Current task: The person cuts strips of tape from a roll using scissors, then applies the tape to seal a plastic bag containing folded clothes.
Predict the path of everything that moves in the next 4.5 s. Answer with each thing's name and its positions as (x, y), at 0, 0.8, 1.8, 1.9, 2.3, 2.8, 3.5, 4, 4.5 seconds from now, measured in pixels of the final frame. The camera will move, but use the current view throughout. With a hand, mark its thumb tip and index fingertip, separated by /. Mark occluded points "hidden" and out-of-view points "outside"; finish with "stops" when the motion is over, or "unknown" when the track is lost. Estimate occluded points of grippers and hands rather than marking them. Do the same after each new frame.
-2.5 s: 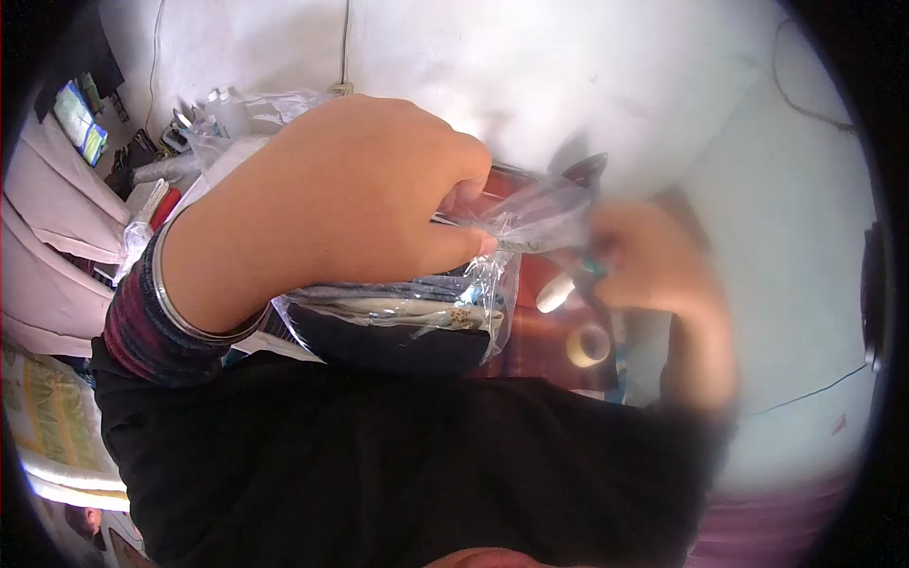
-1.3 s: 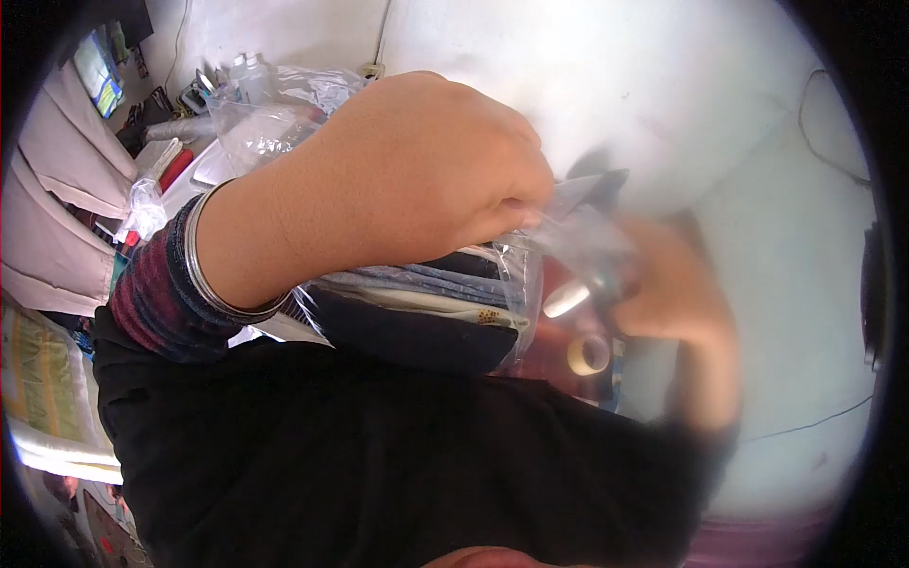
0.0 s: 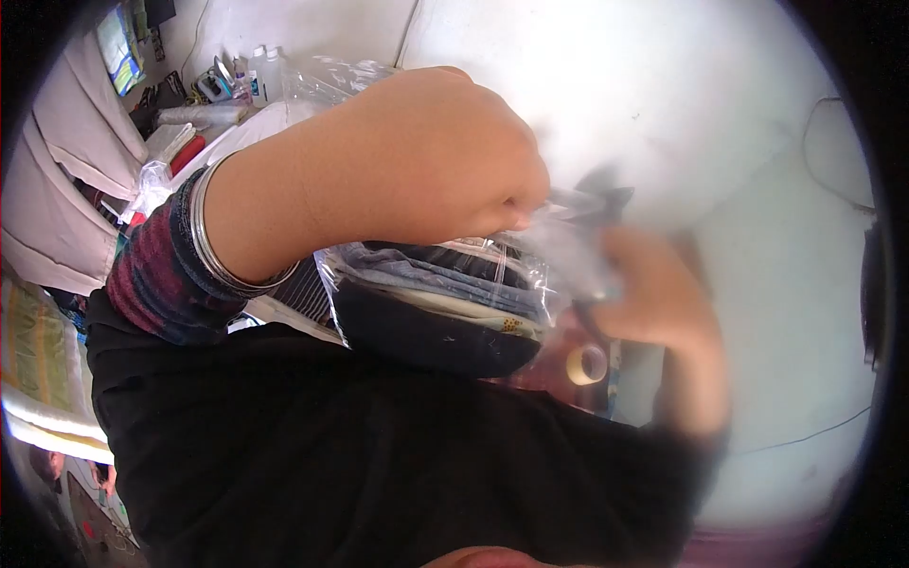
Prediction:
clear plastic bag of folded clothes: (440, 298) (442, 297) (428, 279) (431, 277) (431, 276) (431, 280) (434, 285) (427, 271) (427, 272)
black-handled scissors: hidden hidden (508, 237) (506, 236) (499, 231) (483, 219) (460, 199) (444, 204) (429, 189)
left hand: (509, 213)/(486, 196) (513, 206)/(505, 186) (435, 166)/(425, 156) (435, 166)/(428, 153) (431, 169)/(421, 154) (432, 165)/(417, 158) (444, 166)/(442, 153) (379, 156)/(343, 145) (394, 123)/(355, 118)
right hand: (583, 303)/(612, 273) (527, 274)/(526, 197) (510, 285)/(540, 236) (505, 285)/(538, 236) (499, 280)/(532, 240) (503, 272)/(540, 237) (456, 253)/(507, 220) (473, 253)/(494, 216) (452, 232)/(485, 196)

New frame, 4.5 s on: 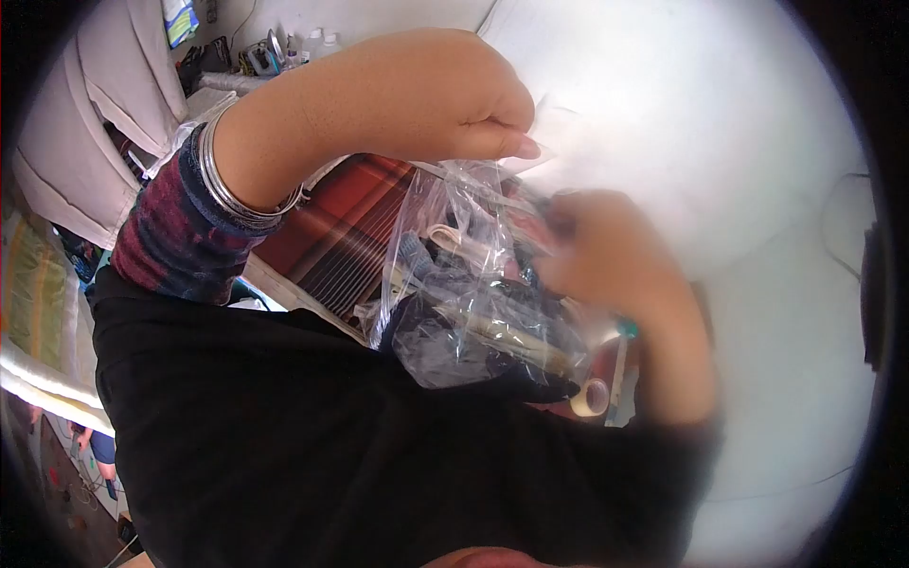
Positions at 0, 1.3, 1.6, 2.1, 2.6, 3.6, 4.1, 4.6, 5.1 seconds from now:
clear plastic bag of folded clothes: (480, 291) (481, 296) (477, 300) (477, 300) (457, 330) (459, 231) (447, 204) stops
black-handled scissors: (514, 216) (496, 200) (487, 225) hidden hidden hidden hidden hidden (449, 303)
clear plastic offcut strip: hidden hidden (453, 72) (257, 247) hidden hidden (357, 190) (328, 192) (319, 198)
left hand: (515, 149)/(471, 132) (535, 146)/(506, 124) outside (227, 213)/(216, 222) (349, 301)/(351, 293) (427, 180)/(423, 174) (385, 124)/(400, 100) (308, 206)/(318, 222) (313, 201)/(297, 218)
right hand: (534, 262)/(561, 233) (509, 246)/(526, 204) (550, 280)/(553, 224) (561, 408)/(569, 405) (507, 383)/(515, 374) (537, 218)/(534, 220) (366, 175)/(401, 149) (397, 139)/(395, 141) (346, 157)/(327, 160)

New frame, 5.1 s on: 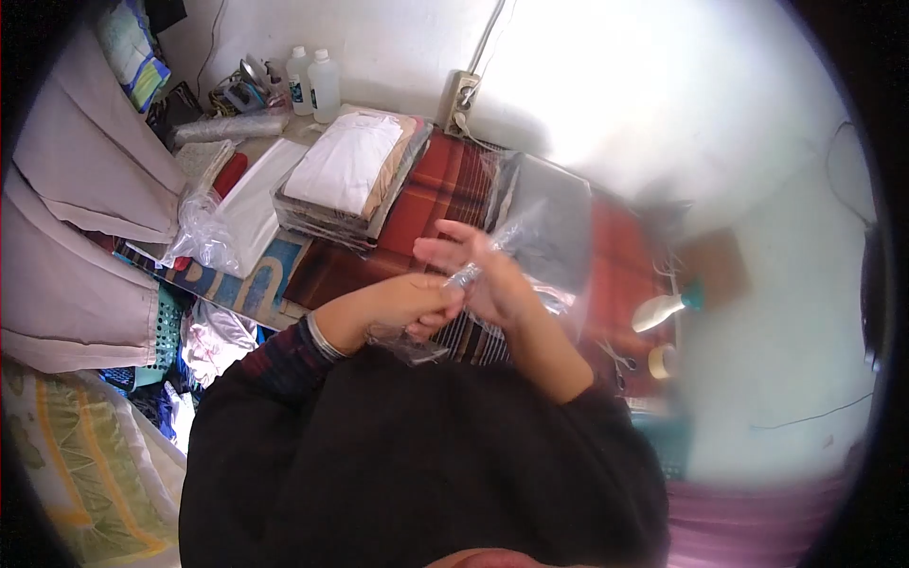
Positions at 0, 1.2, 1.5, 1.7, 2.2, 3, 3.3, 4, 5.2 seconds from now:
clear plastic offcut strip: (462, 280) (444, 233) (448, 258) (414, 262) (463, 267) (459, 228) (495, 234) (657, 347) hidden
left hand: (455, 285)/(443, 307) (428, 250)/(437, 212) (425, 239)/(435, 205) (414, 206)/(422, 182) (463, 209)/(482, 222) (449, 227)/(444, 168) (480, 245)/(474, 191) (646, 344)/(647, 321) (594, 409)/(590, 394)
right hand: (480, 229)/(444, 227) (434, 243)/(432, 228) (484, 236)/(470, 244) (503, 234)/(486, 237) (450, 301)/(441, 287) (457, 237)/(448, 218) (528, 228)/(503, 210) (657, 360)/(664, 349) (674, 372)/(677, 368)

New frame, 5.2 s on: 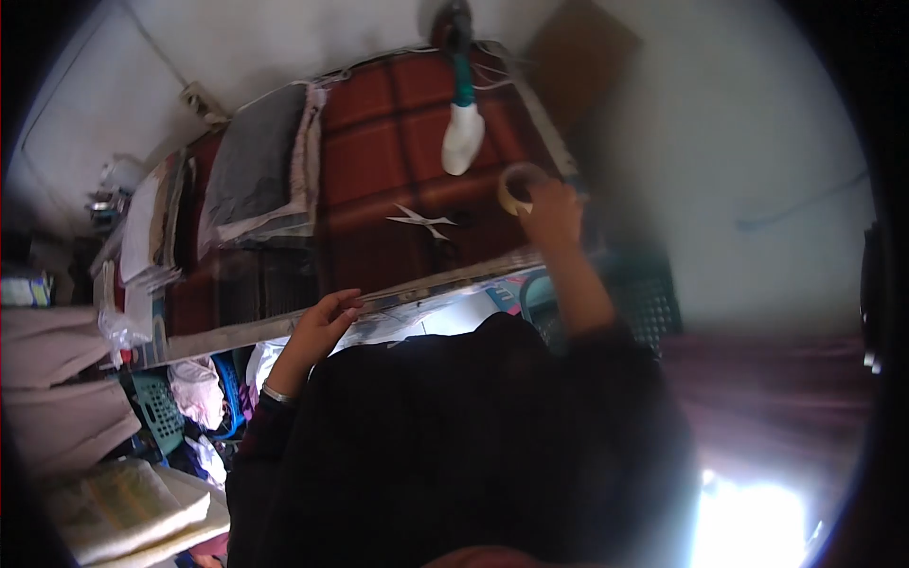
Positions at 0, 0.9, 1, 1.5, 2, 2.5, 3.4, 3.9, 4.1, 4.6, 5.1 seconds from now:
roll of clear packing tape: (523, 189) (180, 337) (166, 359) (169, 393) (197, 398) (212, 365) (178, 366) (165, 358) (160, 353) (205, 318) (294, 266)
left hand: (356, 314)/(359, 294) (178, 393)/(170, 375) (169, 409)/(162, 396) (180, 435)/(177, 429) (184, 443)/(177, 442) (184, 405)/(173, 405) (143, 396)/(144, 381) (112, 376)/(121, 363) (110, 384)/(114, 360) (127, 338)/(134, 311) (141, 301)/(194, 235)
right hand: (524, 199)/(529, 191) (135, 315)/(136, 310) (119, 334)/(124, 341) (144, 399)/(142, 399) (171, 407)/(166, 405) (188, 380)/(180, 377) (152, 376)/(144, 362) (157, 369)/(165, 369) (149, 370)/(157, 361) (189, 336)/(203, 327) (283, 273)/(299, 271)

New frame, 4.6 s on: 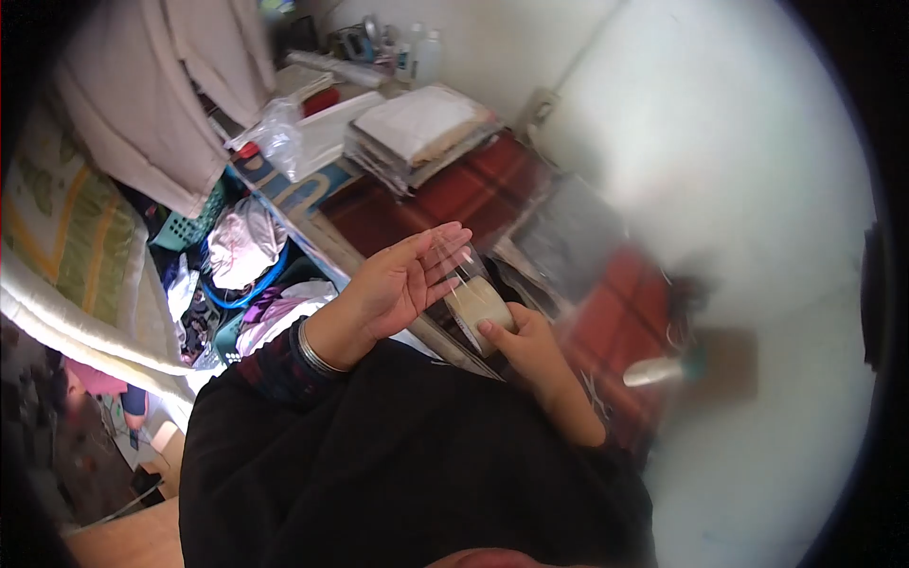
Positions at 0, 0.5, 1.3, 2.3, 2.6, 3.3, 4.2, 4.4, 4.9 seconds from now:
black-handled scissors: (596, 398) hidden hidden (600, 415) (651, 401) (631, 405) (649, 406) (644, 409) (633, 420)
roll of clear packing tape: (479, 312) (603, 385) (609, 382) (592, 410) (592, 419) (606, 448) (607, 434) (621, 445) (643, 490)
left hand: (425, 231)/(456, 225) (564, 295)/(614, 312) (569, 306)/(621, 315) (576, 322)/(612, 346) (601, 338)/(618, 366) (625, 391)/(630, 405) (613, 362)/(634, 365) (624, 381)/(648, 376) (620, 448)/(677, 440)
right hand: (479, 323)/(477, 321) (592, 383)/(581, 381) (595, 379)/(581, 377) (600, 432)/(609, 423) (650, 424)/(665, 407) (648, 424)/(664, 392) (664, 429)/(679, 400) (660, 430)/(676, 399) (653, 439)/(669, 412)

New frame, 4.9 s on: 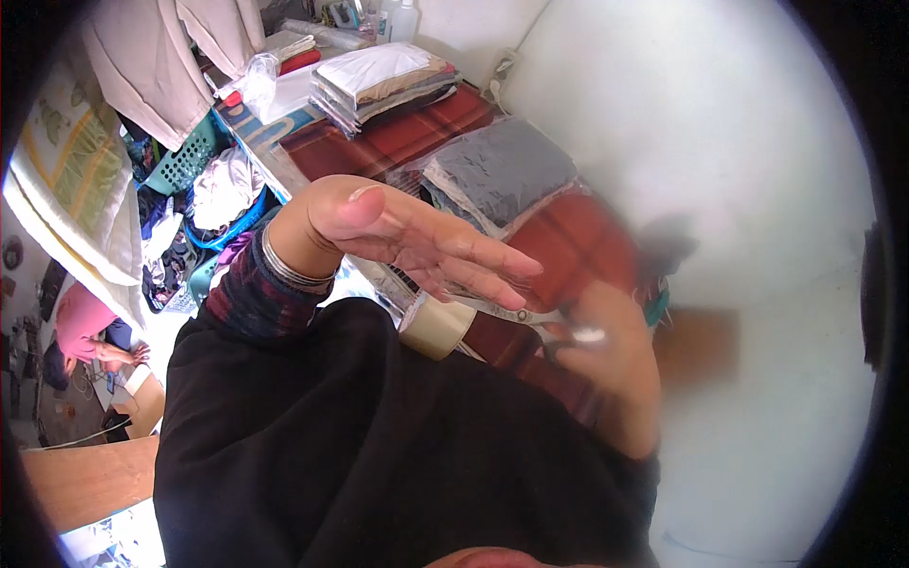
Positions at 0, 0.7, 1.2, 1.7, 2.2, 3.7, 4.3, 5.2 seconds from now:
black-handled scissors: (523, 317) (544, 332) (527, 330) (514, 326) (549, 328) (566, 341) stops
roll of clear packing tape: (436, 324) (420, 322) (457, 353) (442, 351) (399, 310) (538, 365) (547, 381) (557, 371)
left hand: (331, 182)/(516, 273) (316, 175)/(511, 261) (266, 210)/(571, 336) (262, 222)/(554, 335) (304, 118)/(497, 202) (534, 230)/(578, 253) (542, 246)/(587, 268) (556, 293)/(581, 295)
right hand: (561, 356)/(580, 319) (572, 372)/(595, 328) (566, 368)/(584, 317) (551, 365)/(571, 327) (563, 371)/(583, 338) (598, 465)/(592, 470) (588, 464)/(607, 473) (568, 321)/(568, 317)

